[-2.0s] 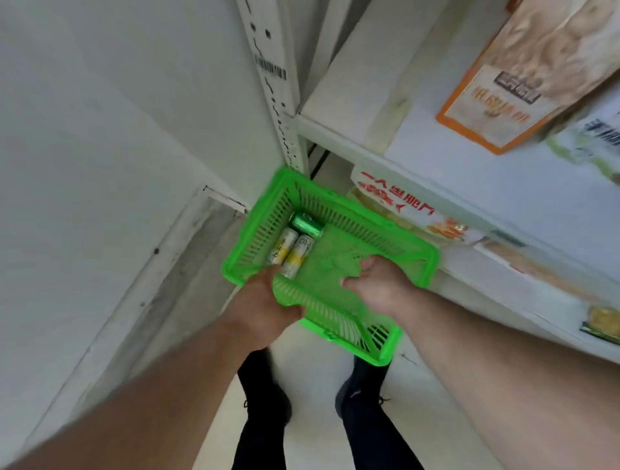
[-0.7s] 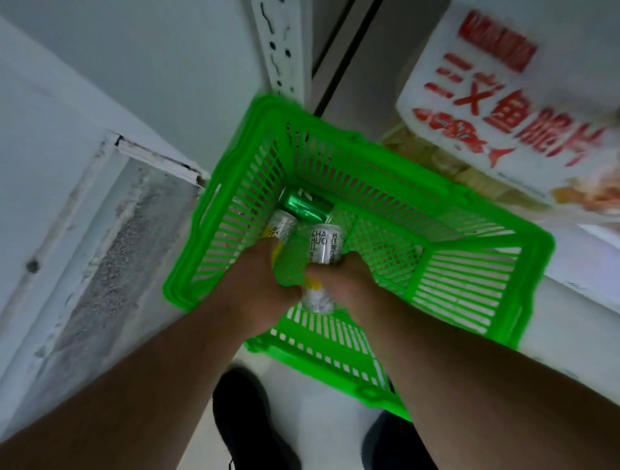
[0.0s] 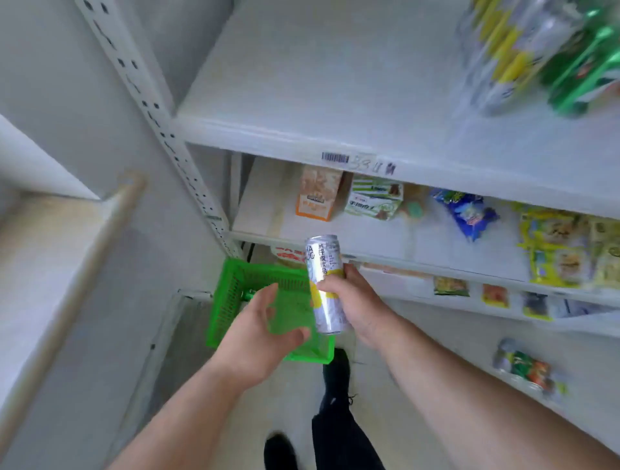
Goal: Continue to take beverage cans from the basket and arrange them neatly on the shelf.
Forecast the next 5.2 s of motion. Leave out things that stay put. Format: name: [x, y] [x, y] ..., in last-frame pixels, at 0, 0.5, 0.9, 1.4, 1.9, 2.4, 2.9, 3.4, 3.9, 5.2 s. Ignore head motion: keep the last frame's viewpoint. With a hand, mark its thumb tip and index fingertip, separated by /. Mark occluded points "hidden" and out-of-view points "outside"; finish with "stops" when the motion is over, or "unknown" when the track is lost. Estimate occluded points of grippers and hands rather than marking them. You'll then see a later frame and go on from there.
slim silver and yellow can: [326, 284] [594, 334] outside outside outside outside outside outside outside outside
left hand: [310, 332]/[279, 282] [538, 398]/[458, 256] outside outside outside outside outside outside outside outside
right hand: [317, 287]/[317, 279] [483, 323]/[510, 280] outside outside outside outside outside outside outside outside

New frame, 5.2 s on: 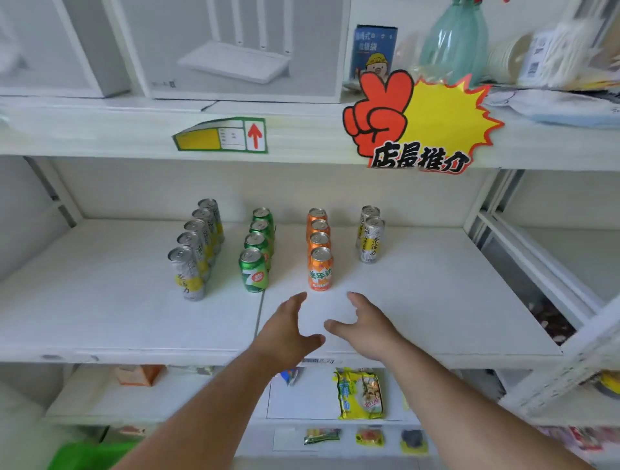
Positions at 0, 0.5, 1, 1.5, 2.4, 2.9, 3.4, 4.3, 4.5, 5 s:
left hand: [324, 334]/[302, 289] outside/[163, 435] outside outside outside outside outside outside outside outside
right hand: [324, 318]/[348, 289] outside/[241, 400] outside outside outside outside outside outside outside outside

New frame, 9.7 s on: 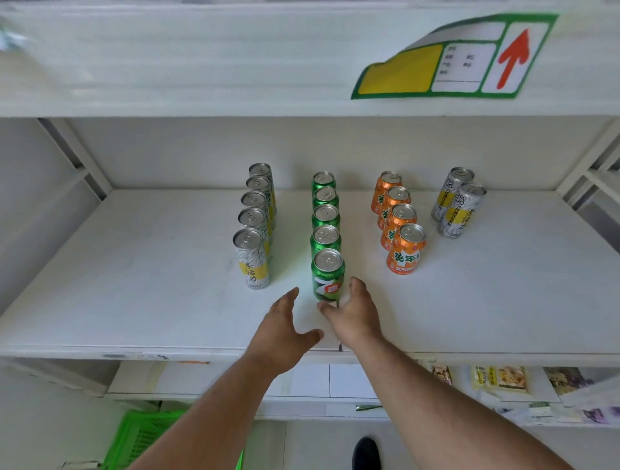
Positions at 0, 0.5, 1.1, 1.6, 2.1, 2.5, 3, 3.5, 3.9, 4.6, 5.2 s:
slim silver and yellow can: hidden hidden hidden outside outside outside outside outside outside [134, 463] outside
left hand: [322, 328]/[293, 284] [281, 393]/[249, 337] outside outside outside outside outside outside outside outside/[108, 469] outside
right hand: [318, 300]/[347, 279] [309, 380]/[338, 340] outside/[267, 467] outside outside outside outside outside outside [116, 468]/[138, 456] outside

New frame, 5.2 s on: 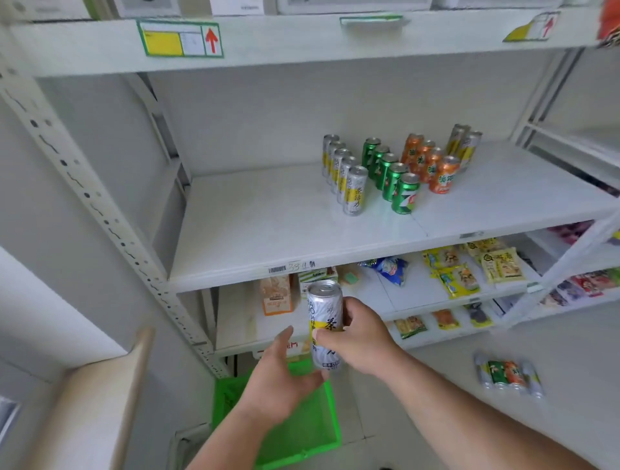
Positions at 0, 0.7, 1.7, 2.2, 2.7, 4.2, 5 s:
slim silver and yellow can: [325, 325] [499, 274] [540, 208] [541, 186] [516, 180] [490, 169] [474, 158]
left hand: [329, 373]/[290, 321] [507, 320]/[445, 272] [546, 240]/[497, 211] [553, 214]/[507, 193] [524, 204]/[484, 186] [506, 186]/[473, 173] [498, 176]/[468, 161]
right hand: [317, 335]/[325, 318] [499, 280]/[493, 265] [542, 206]/[534, 206] [544, 185]/[535, 184] [518, 179]/[509, 178] [487, 172]/[492, 170] [471, 162]/[477, 161]

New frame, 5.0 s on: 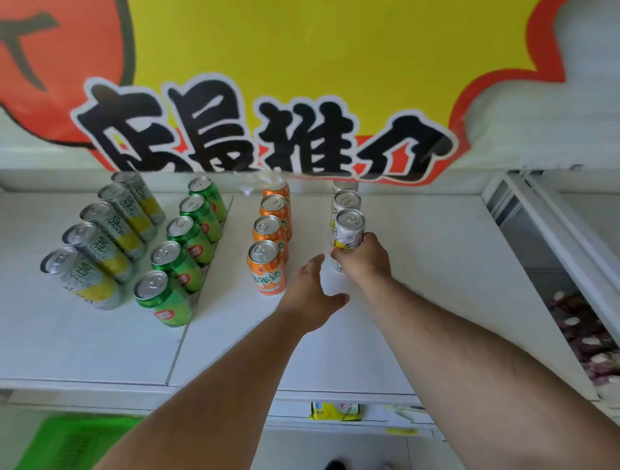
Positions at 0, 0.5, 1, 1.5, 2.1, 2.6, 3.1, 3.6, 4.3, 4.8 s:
left hand: [347, 294]/[317, 250] [323, 326]/[296, 271] [242, 466]/[242, 372] outside outside outside outside outside outside outside
right hand: [330, 249]/[353, 246] [333, 282]/[366, 272] [263, 429]/[320, 388] outside outside outside outside outside outside outside

